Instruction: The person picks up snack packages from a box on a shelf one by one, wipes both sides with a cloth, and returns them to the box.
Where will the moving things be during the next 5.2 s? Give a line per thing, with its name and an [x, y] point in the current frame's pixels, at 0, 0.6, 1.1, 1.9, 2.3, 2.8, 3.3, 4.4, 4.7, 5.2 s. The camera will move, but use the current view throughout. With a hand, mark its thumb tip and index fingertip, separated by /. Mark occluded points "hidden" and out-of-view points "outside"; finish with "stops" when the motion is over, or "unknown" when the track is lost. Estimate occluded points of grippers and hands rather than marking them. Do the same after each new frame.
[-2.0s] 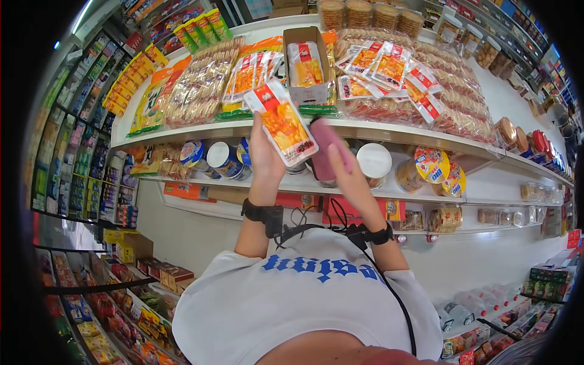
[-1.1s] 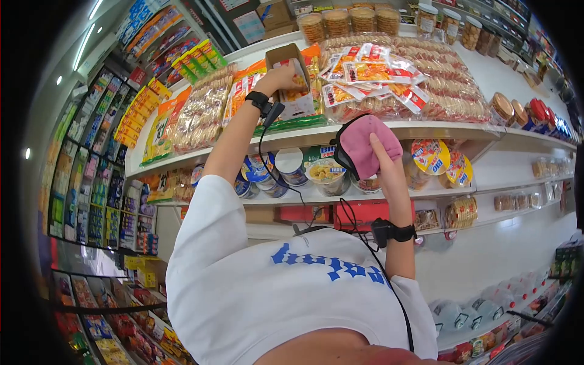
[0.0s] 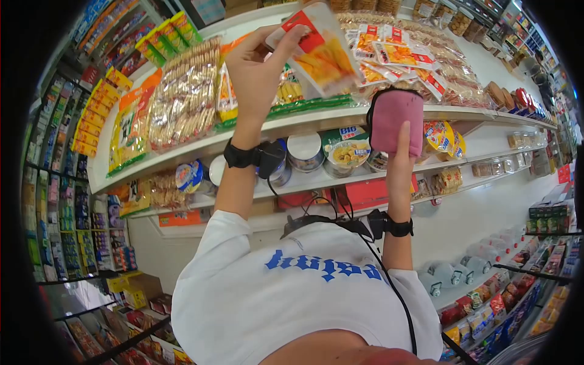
pink cloth with black trim: [396, 121] [379, 156] [429, 162] [434, 146] [407, 177] [283, 173] [302, 173] [450, 83] [472, 113] [445, 113]
orange and white snack packet: [318, 50] [329, 123] [378, 128] [385, 147] [374, 126] [262, 124] [270, 141] [431, 57] [435, 70] [435, 70]
orange and white snack packet: hidden [309, 52] [309, 52] [309, 52] [309, 52] [309, 52] [309, 52] [309, 52] [305, 54] [365, 42]
left hand: [301, 34]/[299, 27] [297, 101]/[327, 84] [375, 106]/[382, 85] [380, 130]/[389, 112] [387, 133]/[375, 106] [237, 139]/[263, 114] [224, 138]/[233, 117] [325, 44]/[317, 41] [319, 69]/[306, 41] [389, 45]/outside
right hand: [406, 124]/[397, 115] [364, 150]/[356, 130] [414, 174]/[423, 140] [439, 146]/[421, 130] [401, 193]/[404, 159] [286, 183]/[266, 157] [289, 167]/[289, 146] [444, 86]/[451, 72] [478, 116]/[474, 111] [455, 120]/[446, 111]

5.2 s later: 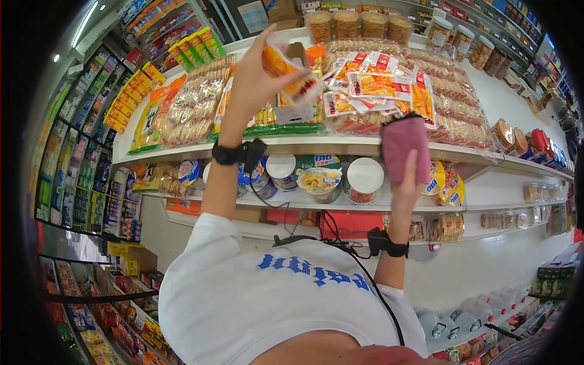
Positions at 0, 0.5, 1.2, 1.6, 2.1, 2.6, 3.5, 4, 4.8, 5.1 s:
pink cloth with black trim: [404, 148] [270, 165] [191, 134] [211, 151] [195, 154] [228, 171] [334, 168] [353, 162] [376, 179] [363, 171]
orange and white snack packet: [292, 75] [242, 121] [217, 167] [204, 140] [224, 128] [237, 113] [326, 102] [314, 117] [348, 52] [348, 52]
left hand: [311, 76]/[280, 30] [218, 129]/[229, 116] [177, 143]/[204, 125] [171, 136]/[178, 125] [172, 146]/[199, 123] [193, 121]/[216, 100] [321, 136]/[330, 135] [284, 120]/[304, 121] [298, 99]/[297, 84] [286, 64]/[281, 46]
right hand: [412, 156]/[410, 147] [264, 145]/[270, 129] [191, 145]/[187, 125] [199, 152]/[210, 138] [192, 181]/[184, 153] [230, 189]/[219, 158] [319, 173]/[320, 142] [338, 154]/[340, 133] [383, 168]/[378, 155] [375, 160]/[371, 147]

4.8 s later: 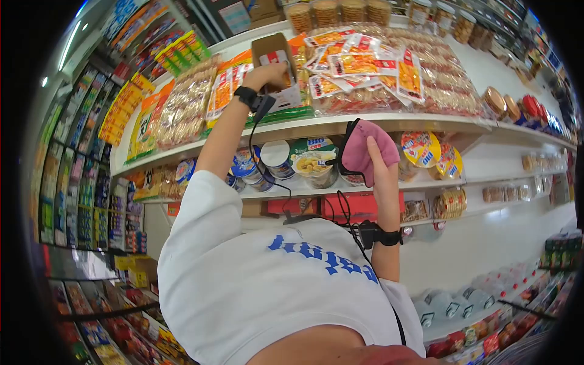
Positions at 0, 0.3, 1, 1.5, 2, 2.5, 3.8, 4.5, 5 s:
pink cloth with black trim: [368, 150] [354, 144] [226, 183] [184, 155] [159, 165] [203, 157] [303, 122] [356, 121] [355, 107]
orange and white snack packet: [277, 69] [264, 57] [211, 143] [193, 130] [171, 141] [200, 156] [272, 103] [322, 99] [315, 106]
left hand: [284, 87]/[283, 73] [267, 51]/[261, 36] [191, 138]/[196, 124] [162, 147]/[184, 121] [145, 163]/[160, 139] [171, 151]/[166, 139] [242, 99]/[246, 84] [311, 88]/[296, 69] [314, 96]/[330, 104]
right hand: [373, 138]/[367, 126] [364, 131]/[359, 119] [218, 162]/[223, 152] [182, 175]/[180, 147] [159, 184]/[156, 163] [193, 159]/[201, 143] [300, 115]/[295, 108] [338, 121]/[343, 96] [342, 118]/[341, 92]

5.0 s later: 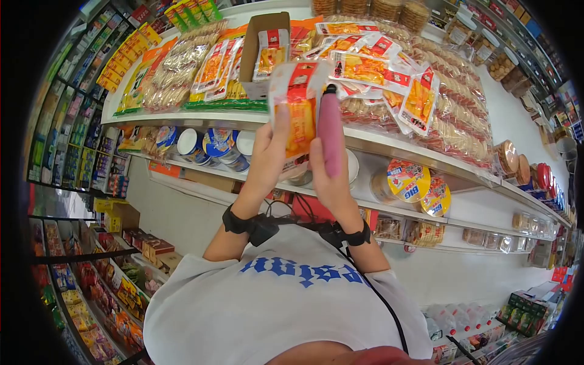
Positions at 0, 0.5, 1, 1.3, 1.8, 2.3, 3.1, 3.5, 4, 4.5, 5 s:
pink cloth with black trim: [330, 130] [339, 96] [321, 153] [304, 143] [246, 128] [154, 141] [207, 131] [194, 122] [252, 128] [265, 124] [313, 86]
orange and white snack packet: [297, 108] [349, 48] [331, 41] [331, 41] [331, 41] [331, 41] [331, 41] [331, 41] [331, 41] [331, 41] hidden
orange and white snack packet: [270, 55] [270, 55] [275, 56] [262, 45] [227, 110] [186, 97] [199, 109] [235, 81] [234, 102] [260, 87] [330, 42]
left hand: [281, 108]/[304, 117] [254, 53]/[260, 48] [277, 78]/[272, 64] [262, 47]/[266, 38] [194, 117]/[200, 91] [140, 118]/[171, 99] [153, 97]/[166, 83] [178, 110]/[215, 93] [183, 86]/[203, 75] [231, 95]/[250, 111] [210, 109]/[225, 100]
right hand: [309, 142]/[320, 107] [347, 79]/[337, 75] [331, 140]/[328, 136] [319, 132]/[317, 127] [225, 124]/[238, 104] [151, 158]/[151, 127] [191, 130]/[203, 105] [190, 138]/[192, 102] [240, 126]/[249, 108] [256, 129]/[278, 99] [318, 73]/[318, 66]

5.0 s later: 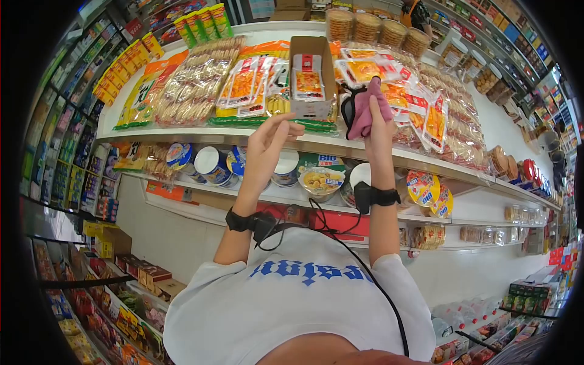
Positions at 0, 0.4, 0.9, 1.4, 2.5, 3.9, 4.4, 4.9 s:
pink cloth with black trim: [365, 109] [372, 162] [385, 179] [333, 160] [264, 120] [308, 150] [330, 155] [345, 157]
orange and white snack packet: [308, 78] [308, 78] [313, 79] [312, 131] [265, 165] [276, 128] [303, 127] [260, 112]
left hand: [287, 123]/[297, 115] [327, 73]/[324, 61] [322, 90]/[321, 76] [303, 167]/[294, 109] [252, 126]/[270, 117] [247, 109]/[275, 88] [276, 123]/[264, 100] [244, 110]/[264, 114]
right hand: [373, 99]/[368, 93] [381, 154]/[377, 141] [394, 172]/[390, 159] [321, 148]/[322, 140] [259, 122]/[264, 96] [300, 152]/[305, 125] [310, 158]/[314, 144] [326, 159]/[327, 146]

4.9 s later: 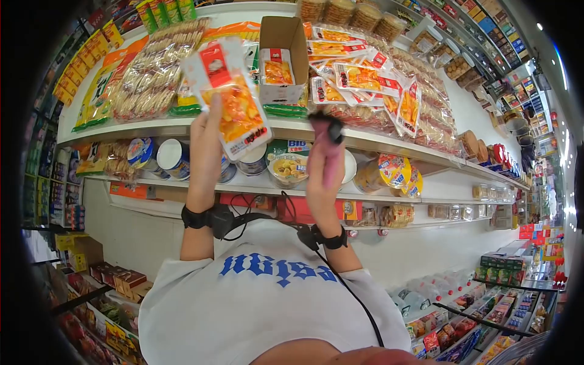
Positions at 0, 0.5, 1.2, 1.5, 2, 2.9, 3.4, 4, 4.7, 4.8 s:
pink cloth with black trim: [326, 146] [357, 100] [369, 150] [342, 133] [280, 142] [273, 119] [252, 120] [314, 141] [408, 124] [405, 94]
orange and white snack packet: [228, 99] [345, 57] [314, 74] stops
orange and white snack packet: [276, 68] [276, 68] [293, 50] [323, 111] [212, 120] [236, 105] [248, 181] [251, 135] [406, 80] [407, 52]
left hand: [214, 98]/[235, 101] [280, 69]/[286, 63] [297, 56]/[296, 45] [326, 125]/[326, 79] [213, 111]/[215, 97] [216, 90]/[231, 82] [236, 114]/[266, 99] [242, 121]/[270, 81] [276, 108]/[290, 97] [283, 98]/[295, 87]
right hand: [305, 149]/[306, 135] [359, 86]/[353, 94] [381, 145]/[374, 134] [360, 132]/[344, 117] [267, 136]/[265, 139] [247, 128]/[254, 111] [252, 127]/[258, 85] [307, 148]/[304, 133] [399, 120]/[412, 109] [408, 97]/[420, 85]

